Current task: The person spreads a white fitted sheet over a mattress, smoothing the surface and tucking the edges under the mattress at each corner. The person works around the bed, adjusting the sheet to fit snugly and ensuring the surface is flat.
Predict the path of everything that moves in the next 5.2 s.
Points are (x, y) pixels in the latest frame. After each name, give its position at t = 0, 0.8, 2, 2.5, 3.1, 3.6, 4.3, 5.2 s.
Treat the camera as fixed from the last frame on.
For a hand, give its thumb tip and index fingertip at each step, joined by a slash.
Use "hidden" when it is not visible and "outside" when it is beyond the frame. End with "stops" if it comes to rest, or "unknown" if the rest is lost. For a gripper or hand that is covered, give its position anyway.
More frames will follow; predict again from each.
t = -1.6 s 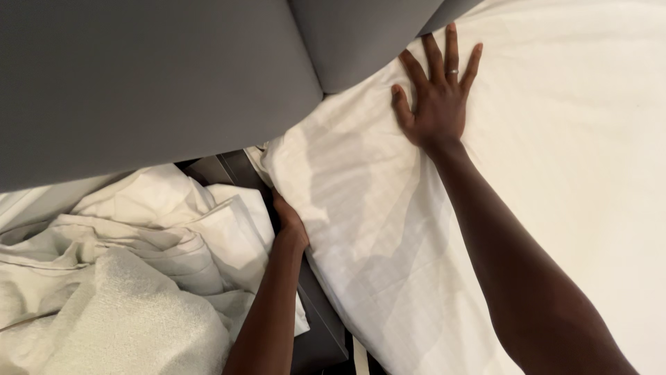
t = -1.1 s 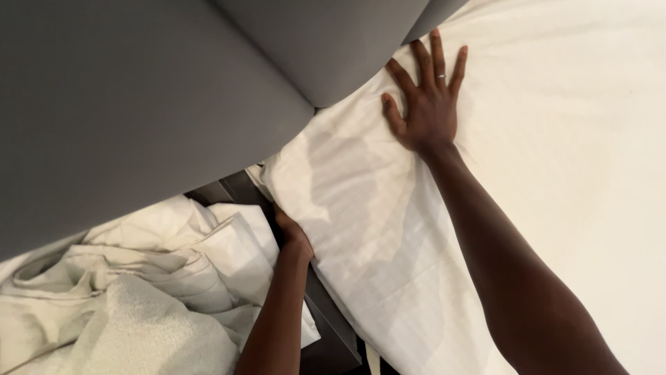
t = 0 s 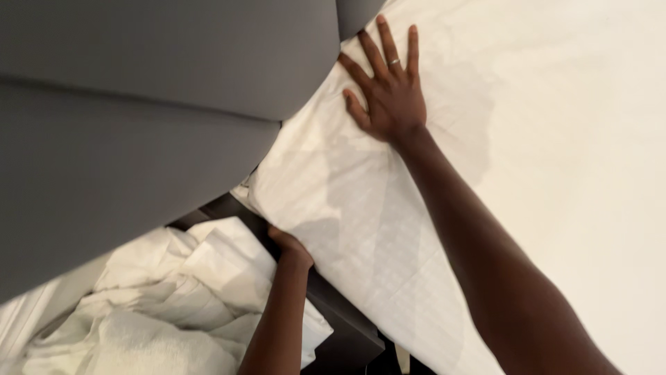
white bed sheet: (499, 177) (515, 227) (532, 204) (535, 186) (553, 196) (532, 207) (511, 209) (546, 232)
left hand: (275, 216)/(294, 199) (259, 195)/(271, 197) (252, 193)/(261, 193) (278, 198)/(251, 217) (301, 176)/(272, 200) (289, 164)/(269, 162) (271, 166)/(281, 174) (377, 257)/(301, 269)
right hand: (346, 89)/(343, 52) (345, 314)/(347, 276) (439, 192)/(530, 179) (436, 190)/(523, 179) (435, 187)/(525, 175) (389, 228)/(410, 187) (335, 163)/(343, 113) (419, 367)/(393, 342)

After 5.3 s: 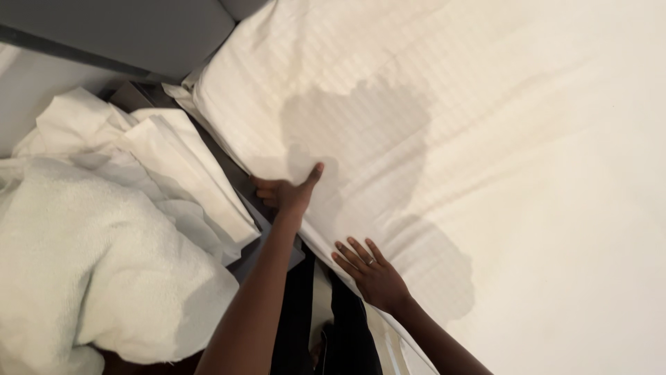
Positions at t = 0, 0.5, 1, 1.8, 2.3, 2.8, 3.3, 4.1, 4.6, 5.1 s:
white bed sheet: (473, 156) (461, 179) (459, 172) (455, 193) (469, 199) (467, 199) (472, 205) (448, 224) (450, 231) (454, 233)
left hand: (323, 167)/(254, 179) (320, 170)/(248, 181) (318, 174)/(255, 182) (312, 162)/(251, 172) (315, 157)/(249, 167) (307, 157)/(242, 165) (307, 160)/(242, 166) (307, 153)/(252, 159) (311, 152)/(256, 153) (320, 136)/(265, 140)
right hand: (359, 275)/(333, 252) (385, 189)/(453, 179) (376, 187)/(457, 175) (321, 297)/(321, 261) (470, 310)/(500, 326) (386, 154)/(407, 121) (519, 303)/(547, 302) (393, 224)/(421, 202) (526, 343)/(552, 364) (467, 274)/(502, 277)

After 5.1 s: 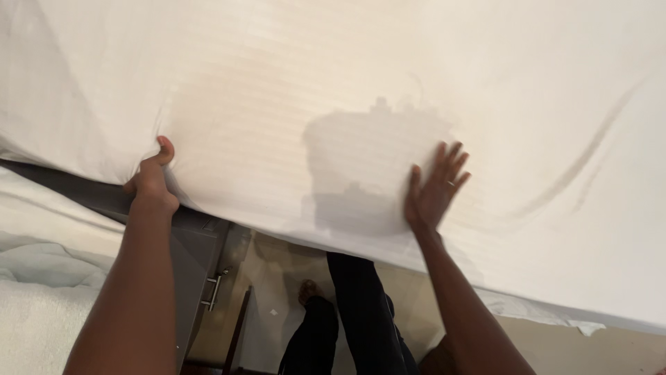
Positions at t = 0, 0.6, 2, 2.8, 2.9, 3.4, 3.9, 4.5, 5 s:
white bed sheet: (369, 135) (370, 128) outside outside outside outside outside outside outside
left hand: (176, 136)/(140, 179) (178, 127)/(134, 172) (122, 24)/outside outside outside outside outside outside outside
right hand: (414, 164)/(448, 143) (401, 147)/(439, 127) outside outside outside outside outside outside (67, 167)/(16, 118)

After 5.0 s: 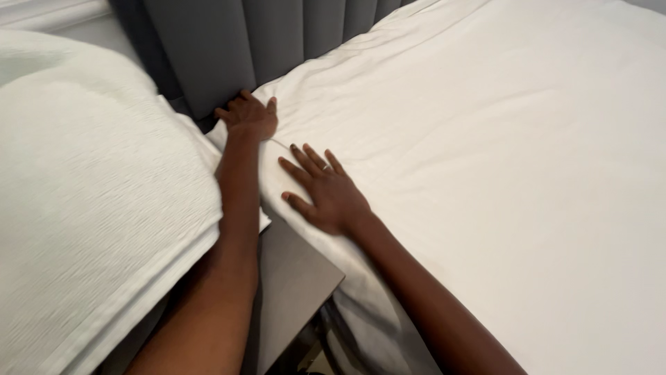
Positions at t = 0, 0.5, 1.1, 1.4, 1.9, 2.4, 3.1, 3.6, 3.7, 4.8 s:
white bed sheet: (484, 167) (504, 207) (486, 192) (483, 200) (475, 211) (491, 191) (534, 211) (524, 232) (528, 240) (442, 171)
left hand: (273, 101)/(244, 96) (250, 137)/(220, 136) (226, 134)/(219, 132) (229, 128)/(223, 132) (179, 137)/(211, 161) (230, 105)/(216, 123) (268, 126)/(231, 128) (300, 158)/(250, 145) (322, 164)/(269, 156) outside
right hand: (283, 198)/(280, 160) (278, 203)/(275, 173) (304, 183)/(299, 175) (359, 157)/(347, 137) (346, 158)/(330, 142) (345, 160)/(334, 139) (353, 331)/(334, 308) (340, 329)/(336, 294) (335, 337)/(331, 299) (257, 301)/(277, 261)

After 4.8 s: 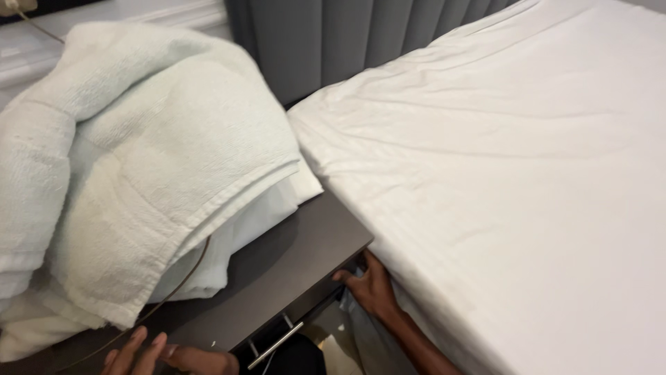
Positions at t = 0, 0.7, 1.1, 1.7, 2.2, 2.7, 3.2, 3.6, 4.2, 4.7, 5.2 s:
white bed sheet: (510, 177) (615, 238) (599, 238) (582, 242) (596, 251) (573, 236) (577, 247) (587, 254) (569, 244) (567, 254) (568, 264)
left hand: (151, 351)/(154, 343) (415, 286)/(421, 293) (398, 275)/(393, 280) (393, 267)/(394, 279) (393, 271)/(393, 280) (392, 276)/(390, 278) (383, 278)/(390, 280) (388, 276)/(396, 280) (388, 272)/(390, 274) (411, 268)/(392, 261) (402, 258)/(404, 252)
right hand: (332, 275)/(347, 246) (424, 321)/(408, 316) (436, 306)/(409, 301) (417, 312)/(394, 310) (420, 317)/(396, 320) (414, 315)/(401, 320) (428, 318)/(409, 324) (439, 321)/(422, 316) (434, 339)/(423, 339) (455, 327)/(429, 318) (443, 318)/(419, 317)

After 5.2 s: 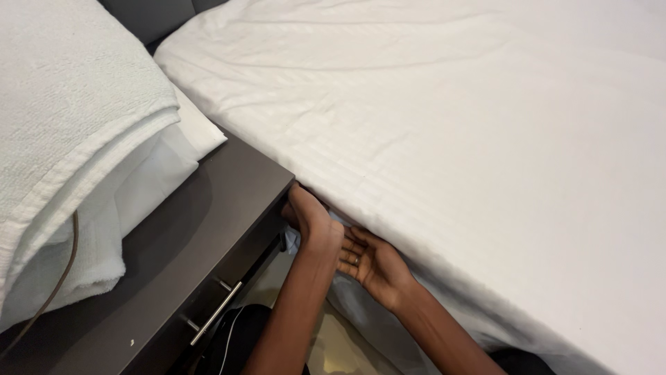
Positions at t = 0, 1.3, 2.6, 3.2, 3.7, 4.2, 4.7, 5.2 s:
white bed sheet: (453, 141) (463, 133) (454, 145) (439, 163) (426, 165) (423, 166) (444, 165) (449, 152)
left hand: (307, 176)/(314, 174) (316, 201)/(356, 196) (305, 178)/(335, 171) (319, 228)/(314, 219) (329, 228)/(321, 220) (331, 209)/(319, 193) (334, 209)/(321, 180) (334, 205)/(318, 188)
right hand: (355, 222)/(335, 229) (426, 194)/(405, 234) (346, 223)/(350, 223) (351, 217)/(352, 216) (347, 220)/(349, 219) (333, 240)/(339, 230) (327, 254)/(337, 230) (333, 224)/(335, 224)

